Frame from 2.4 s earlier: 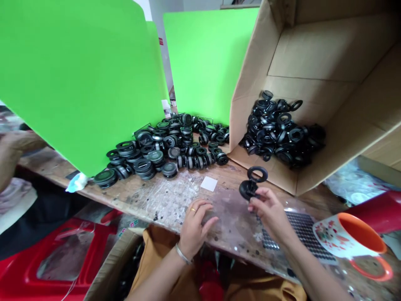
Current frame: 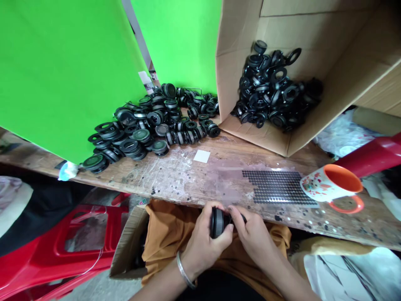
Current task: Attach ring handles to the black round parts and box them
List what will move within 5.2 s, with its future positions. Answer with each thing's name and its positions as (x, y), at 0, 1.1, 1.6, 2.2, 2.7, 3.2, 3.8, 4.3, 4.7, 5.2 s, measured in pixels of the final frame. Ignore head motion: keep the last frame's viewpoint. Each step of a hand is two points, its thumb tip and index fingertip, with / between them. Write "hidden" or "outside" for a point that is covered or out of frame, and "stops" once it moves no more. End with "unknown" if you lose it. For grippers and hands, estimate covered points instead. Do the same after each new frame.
black round part with ring handle: (219, 222) (215, 201) (214, 201) (212, 203) (211, 199) (212, 199) (212, 203) (212, 201) (211, 200) (217, 201)
left hand: (228, 227)/(223, 213) (205, 180)/(217, 199) (201, 180)/(216, 200) (197, 182)/(213, 201) (199, 176)/(214, 196) (199, 176)/(215, 195) (201, 178)/(216, 198) (198, 177)/(214, 197) (199, 175)/(214, 197) (205, 175)/(222, 189)
right hand: (230, 208)/(223, 217) (257, 196)/(257, 202) (234, 208)/(236, 214) (225, 227)/(214, 215) (260, 200)/(258, 205) (247, 200)/(246, 204) (223, 194)/(224, 197) (227, 201)/(219, 194) (233, 198)/(227, 195) (239, 191)/(236, 193)

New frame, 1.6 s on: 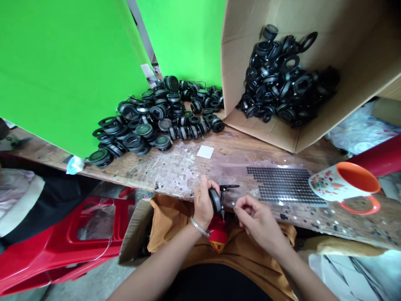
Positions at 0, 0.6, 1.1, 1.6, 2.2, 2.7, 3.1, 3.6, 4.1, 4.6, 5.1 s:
black round part with ring handle: (217, 198) (215, 199) (215, 196) (215, 195) (216, 200) (215, 198) (214, 196) (221, 198) (216, 196) (217, 199) (219, 211)
left hand: (204, 177)/(219, 197) (200, 178)/(216, 197) (202, 172)/(217, 193) (202, 172)/(218, 192) (205, 174)/(219, 195) (201, 173)/(217, 193) (203, 171)/(218, 193) (209, 172)/(225, 186) (215, 181)/(214, 183) (206, 178)/(221, 189) (215, 185)/(228, 199)
right hand: (238, 205)/(239, 211) (228, 224)/(217, 212) (264, 197)/(262, 202) (251, 198)/(250, 202) (227, 191)/(227, 194) (230, 198)/(223, 191) (237, 195)/(231, 192) (244, 188)/(240, 190) (265, 187)/(264, 192) (265, 191)/(264, 197) (240, 196)/(241, 201)

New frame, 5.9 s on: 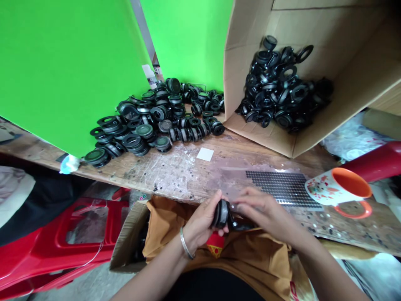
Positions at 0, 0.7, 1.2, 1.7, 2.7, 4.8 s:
black round part with ring handle: (223, 215) (211, 203) (215, 208) (211, 207) (214, 193) hidden
left hand: (221, 190)/(229, 203) (198, 180)/(211, 191) (202, 189)/(211, 200) (195, 186)/(206, 196) (224, 204)/(217, 180) (158, 169)/(147, 163)
right hand: (243, 201)/(239, 207) (254, 182)/(253, 184) (227, 205)/(225, 208) (222, 218)/(214, 207) (210, 175)/(221, 187) unknown

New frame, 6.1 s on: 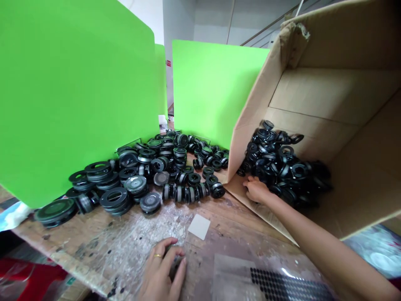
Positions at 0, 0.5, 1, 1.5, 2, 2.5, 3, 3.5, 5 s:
black round part with ring handle: (248, 179) (254, 207) outside outside outside outside outside outside outside
left hand: (181, 263)/(181, 256) (180, 265)/(183, 261) outside/(214, 275) outside outside outside outside outside outside
right hand: (243, 189)/(242, 185) (255, 194)/(252, 185) (254, 290)/(254, 268) outside outside outside (264, 284)/(261, 290) outside (261, 278)/(260, 285)

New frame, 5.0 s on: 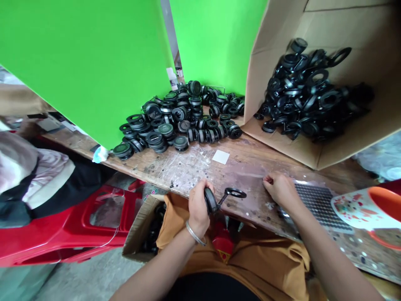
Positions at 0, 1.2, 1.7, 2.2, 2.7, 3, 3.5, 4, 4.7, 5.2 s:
black round part with ring handle: (214, 200) (218, 207) (218, 209) (219, 209) (232, 207) (221, 205) (222, 205) (227, 212) (227, 213) (227, 206)
left hand: (206, 180)/(212, 194) (212, 185)/(217, 200) (212, 185)/(216, 197) (213, 184)/(218, 198) (236, 216)/(232, 202) (216, 184)/(222, 193) (218, 183)/(227, 196) (224, 189)/(232, 202) (227, 192)/(232, 201) (222, 185)/(230, 195)
right hand: (266, 181)/(264, 185) (238, 204)/(233, 202) (247, 216)/(236, 208) (244, 226)/(234, 214) (258, 187)/(254, 199) (267, 178)/(264, 180) (265, 178)/(264, 181) (239, 202)/(239, 207) (250, 209)/(240, 202) (269, 183)/(268, 187)

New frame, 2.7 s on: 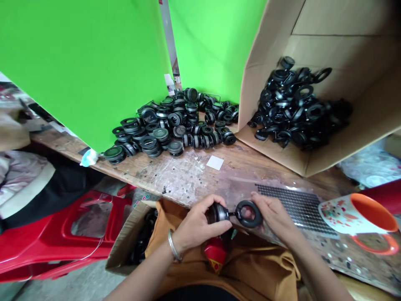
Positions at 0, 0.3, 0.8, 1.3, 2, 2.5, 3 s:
black round part with ring handle: (226, 214) (215, 212) (216, 211) (220, 218) (220, 220) (221, 213) (217, 211)
left hand: (230, 223)/(225, 209) (210, 190)/(216, 200) (212, 189)/(221, 202) (218, 195)/(226, 209) (221, 198)/(226, 208) (216, 191)/(224, 201) (211, 192)/(218, 200)
right hand: (251, 193)/(248, 205) (260, 184)/(257, 187) (258, 184)/(257, 187) (232, 209)/(232, 213) (243, 215)/(233, 208) (262, 189)/(261, 193) (248, 199)/(248, 201)

